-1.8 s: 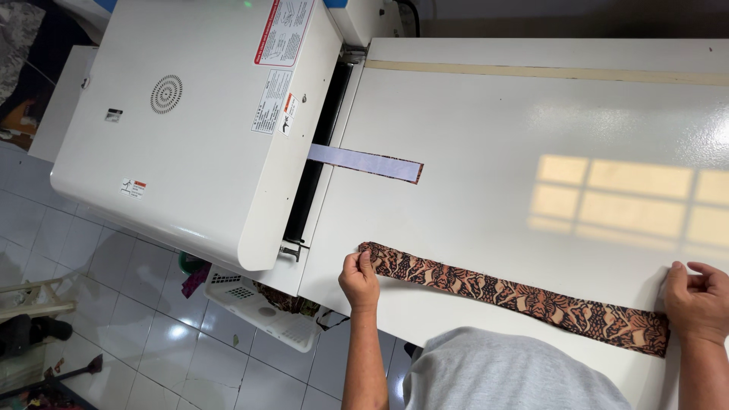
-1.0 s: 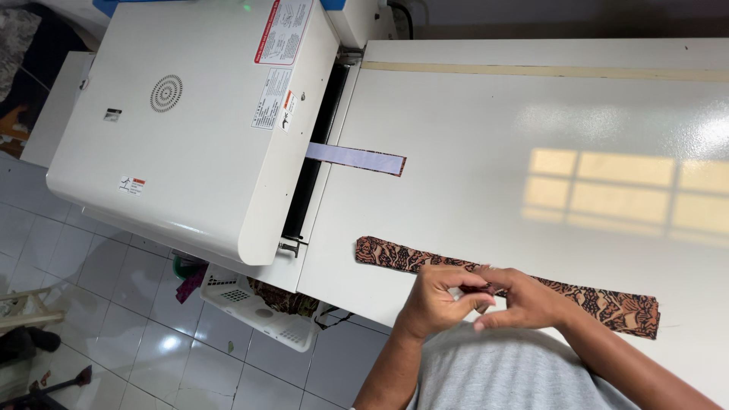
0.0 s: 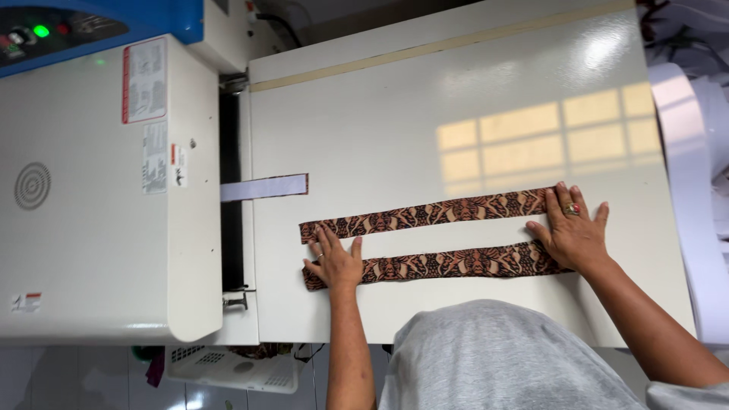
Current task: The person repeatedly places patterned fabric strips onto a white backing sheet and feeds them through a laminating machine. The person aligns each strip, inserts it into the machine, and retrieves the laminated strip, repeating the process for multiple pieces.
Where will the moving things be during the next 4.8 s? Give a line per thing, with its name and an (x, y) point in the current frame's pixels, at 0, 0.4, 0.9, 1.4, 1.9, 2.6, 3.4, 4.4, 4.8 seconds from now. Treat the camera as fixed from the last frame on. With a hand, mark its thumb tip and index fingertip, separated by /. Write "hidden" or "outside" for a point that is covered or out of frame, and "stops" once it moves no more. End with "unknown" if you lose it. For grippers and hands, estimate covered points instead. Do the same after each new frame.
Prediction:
white backing strip: hidden hidden (683, 188) (502, 169) (440, 271) (391, 281) (391, 273) (417, 218) (429, 211)
white backing strip: hidden hidden hidden (692, 178) (626, 210) (687, 134) hidden hidden hidden
left hand: (359, 238)/(325, 227) (347, 249)/(313, 239) (341, 262)/(312, 255) (444, 283)/(449, 248) (409, 252)/(417, 242) (364, 270)/(370, 256) (320, 267)/(311, 258) (307, 222)/(300, 219) (298, 228)/(294, 229)
right hand: (528, 223)/(548, 189) (662, 202)/(696, 196) (692, 207)/(710, 207) (515, 230)/(510, 220) (523, 231)/(531, 208) (692, 145)/(700, 146) (495, 279)/(494, 273) (531, 214)/(531, 214) (531, 196)/(539, 192)

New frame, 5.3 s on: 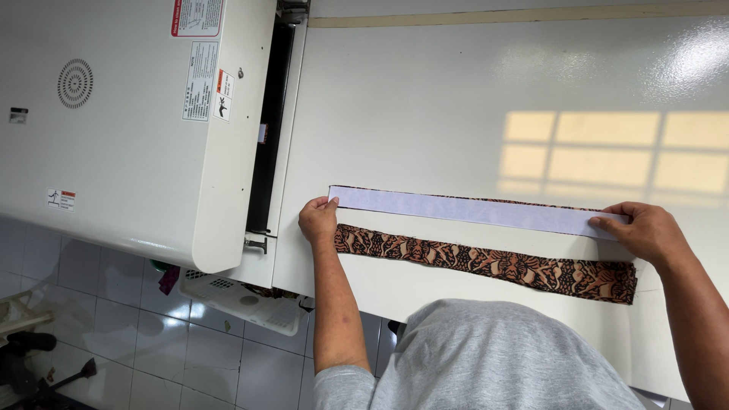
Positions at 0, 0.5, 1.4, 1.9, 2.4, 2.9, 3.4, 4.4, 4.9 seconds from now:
patterned batik fabric strip: (476, 206) (476, 206) (414, 181) (395, 178) (378, 174) (362, 162) (341, 165) (347, 167) (350, 173)
white backing strip: (476, 212) (476, 210) (415, 186) (398, 184) (381, 180) (364, 168) (344, 170) stops
left hand: (335, 200)/(327, 202) (334, 200)/(324, 199) (343, 170)/(315, 168) (321, 163)/(297, 162) (309, 158)/(285, 160) (335, 176)/(315, 171) (363, 205)/(347, 200) (328, 169)/(327, 172) (332, 171)/(319, 173)
right hand: (593, 223)/(604, 220) (593, 223)/(607, 218) (538, 206)/(550, 201) (549, 199)/(561, 193) (555, 196)/(565, 194) (457, 184)/(465, 170) (433, 182)/(442, 176) (417, 176)/(421, 170) (417, 173)/(422, 167)

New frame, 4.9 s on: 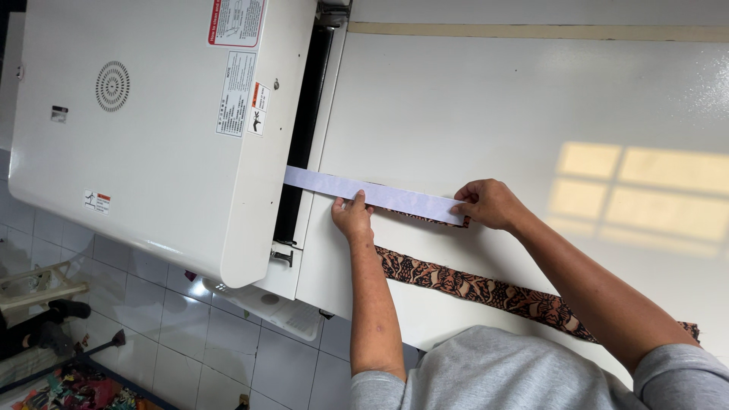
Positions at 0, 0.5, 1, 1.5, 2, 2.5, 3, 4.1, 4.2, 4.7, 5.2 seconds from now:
patterned batik fabric strip: (380, 202) (376, 194) (367, 186) (357, 201) (351, 219) (329, 221) stops
white backing strip: (376, 195) (373, 190) (367, 187) (357, 202) (350, 220) (327, 222) stops
patterned batik fabric strip: hidden hidden hidden hidden hidden (514, 336) (514, 336) (514, 336) (514, 336) (543, 280) (564, 263)
left hand: (360, 193)/(346, 193) (361, 194)/(342, 194) (418, 204)/(395, 186) (442, 223)/(407, 200) (443, 235)/(403, 210) (367, 274)/(356, 277) (361, 277)/(359, 276) (446, 322)/(447, 319) (480, 342)/(479, 341) (385, 239)/(383, 236) (447, 254)/(414, 221)
right hand: (454, 211)/(460, 203) (448, 209)/(454, 197) (446, 201)/(455, 188) (518, 227)/(527, 219) (552, 244)/(561, 236) (550, 244)/(559, 236) (548, 244)/(557, 235) (495, 322)/(486, 285) (488, 353)/(473, 317) (686, 304)/(700, 297) (643, 320)/(691, 291)

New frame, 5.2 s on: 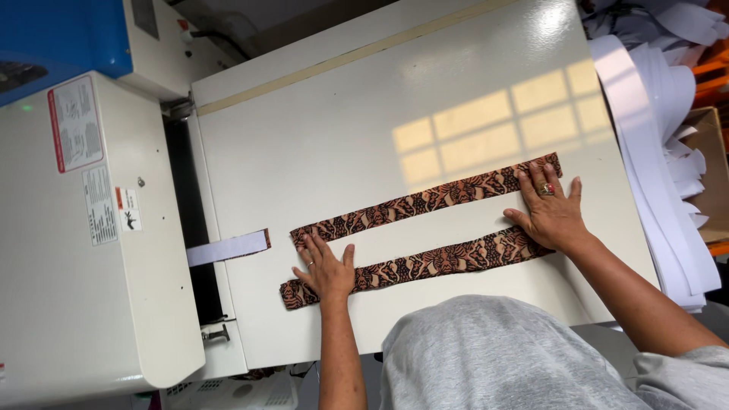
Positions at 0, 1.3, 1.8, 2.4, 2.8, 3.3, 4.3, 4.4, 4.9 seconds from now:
patterned batik fabric strip: (427, 200) (421, 199) (421, 199) (421, 199) (421, 199) (421, 199) (405, 195) (403, 194) (394, 193)
white backing strip: hidden (396, 206) (417, 249) (426, 199) (427, 199) (425, 199) (405, 203) (403, 202) (397, 201)
left hand: (351, 245)/(313, 234) (403, 284)/(419, 243) (292, 266)/(293, 261) (292, 240)/(291, 244) (296, 243)/(291, 249) (296, 243)/(287, 248) (329, 225)/(299, 223) (328, 224)/(299, 223) (347, 220)/(314, 217)
right hand: (505, 210)/(521, 172) (462, 268)/(454, 263) (534, 230)/(537, 228) (543, 159)/(546, 160) (541, 157)/(545, 158) (539, 159)/(544, 159) (519, 176)/(525, 166) (518, 176)/(525, 166) (534, 164)/(541, 164)

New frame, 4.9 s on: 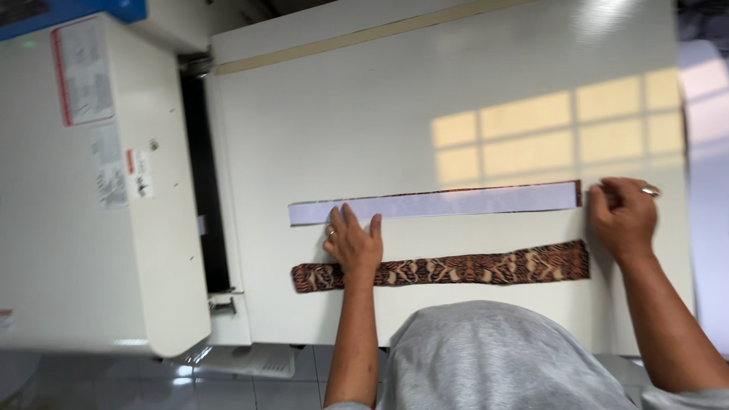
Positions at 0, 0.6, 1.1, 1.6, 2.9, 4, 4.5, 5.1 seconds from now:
patterned batik fabric strip: (435, 202) (347, 185) (335, 185) (315, 183) (301, 192) (292, 190) (281, 184) (277, 185)
white backing strip: (433, 204) (349, 187) (335, 188) (316, 185) (300, 191) (291, 188) (281, 185) (277, 186)
left hand: (377, 216)/(342, 206) (293, 192)/(264, 192) (279, 190)/(253, 194) (350, 203)/(315, 193) (272, 198)/(273, 200) (266, 196)/(253, 209) (310, 187)/(286, 182) (338, 187)/(309, 179)
right hand: (597, 189)/(605, 190) (581, 192)/(586, 194) (581, 194)/(584, 195) (460, 184)/(463, 179) (368, 190)/(370, 176) (358, 184)/(362, 174) (350, 179)/(355, 165) (353, 186)/(355, 184)

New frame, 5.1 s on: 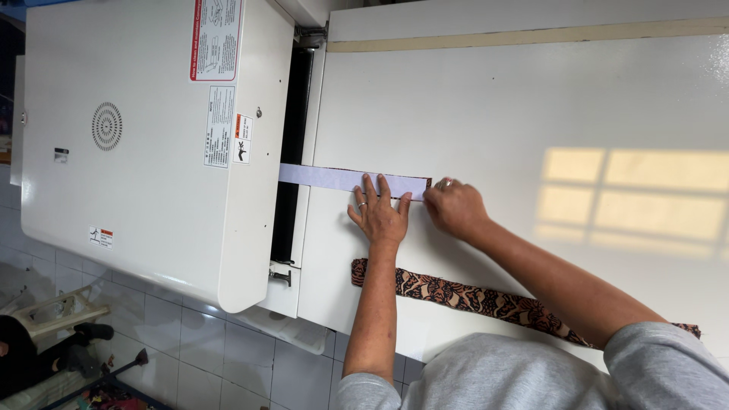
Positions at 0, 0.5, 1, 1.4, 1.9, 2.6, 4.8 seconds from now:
patterned batik fabric strip: (351, 180) (333, 201) stops
white backing strip: (350, 180) (330, 201) stops
patterned batik fabric strip: hidden (517, 313) (517, 313) (520, 314) (519, 325) (511, 290) (514, 289)
left hand: (410, 194)/(381, 177) (383, 255)/(344, 243) (362, 285)/(349, 285) (353, 288)/(347, 287) (384, 316)/(385, 310) (342, 268)/(341, 263) (481, 339)/(477, 318)
right hand: (428, 201)/(431, 199) (595, 251)/(603, 244) (696, 288)/(696, 291) (696, 286)/(696, 288) (611, 290)/(614, 278) (651, 320)/(659, 316) outside

